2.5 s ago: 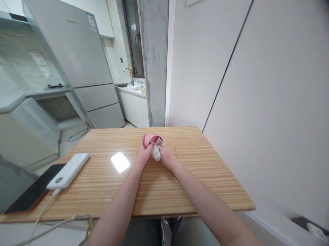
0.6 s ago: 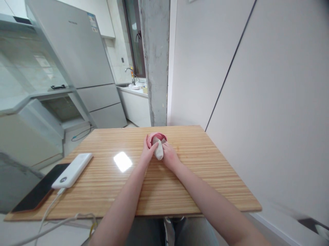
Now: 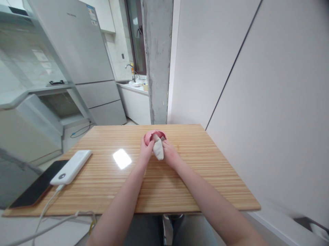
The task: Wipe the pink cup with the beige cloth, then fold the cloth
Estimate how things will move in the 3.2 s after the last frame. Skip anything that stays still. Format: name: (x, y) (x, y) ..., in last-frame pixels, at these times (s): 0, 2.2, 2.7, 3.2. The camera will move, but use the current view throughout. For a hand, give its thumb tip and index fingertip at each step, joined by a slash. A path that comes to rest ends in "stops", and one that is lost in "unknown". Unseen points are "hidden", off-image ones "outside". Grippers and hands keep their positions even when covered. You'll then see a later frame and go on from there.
beige cloth: (158, 148) (166, 136) (157, 143) (162, 141)
right hand: (158, 150)/(155, 148) (170, 143)/(167, 132) (159, 151)/(153, 144) (161, 148)/(157, 143)

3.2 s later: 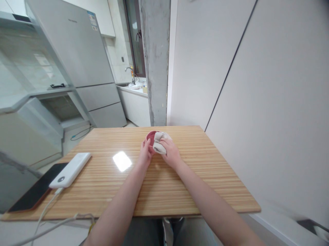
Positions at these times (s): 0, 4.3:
beige cloth: (160, 143) (174, 139)
right hand: (160, 150)/(156, 145) (178, 139)/(177, 133)

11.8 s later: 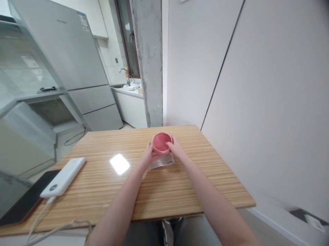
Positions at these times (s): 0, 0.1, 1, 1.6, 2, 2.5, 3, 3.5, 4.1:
pink cup: (162, 143) (175, 140) (199, 139) stops
beige cloth: (162, 160) (162, 160) (161, 153) (162, 155) (159, 150) stops
left hand: (155, 142)/(158, 141) (160, 149)/(160, 148) (164, 167)/(165, 161) (160, 157)/(161, 157) (150, 142)/(151, 141) (137, 145)/(133, 142) (138, 150)/(135, 153) (137, 150)/(138, 152) (151, 151)/(152, 145)
right hand: (167, 141)/(166, 134) (181, 137)/(178, 133) (207, 137)/(206, 137) (208, 135)/(209, 137) (168, 146)/(170, 144) (178, 140)/(180, 135) (177, 148)/(180, 147) (180, 145)/(180, 145) (168, 144)/(169, 137)

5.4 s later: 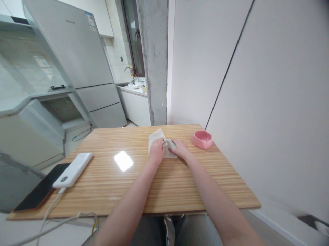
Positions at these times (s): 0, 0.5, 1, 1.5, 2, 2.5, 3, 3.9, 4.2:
pink cup: (203, 139) (203, 139) (203, 139) (203, 139) (203, 139) (203, 139) (203, 139) (156, 139) (132, 141)
beige cloth: (163, 144) (167, 148) (166, 149) (218, 166) stops
left hand: (162, 147)/(165, 141) (177, 155)/(180, 149) (160, 147)/(161, 142) (165, 148)/(166, 148) (164, 155)/(165, 153) (163, 155)/(166, 152) (164, 151)/(165, 148) (157, 151)/(158, 147) (139, 149)/(135, 149)

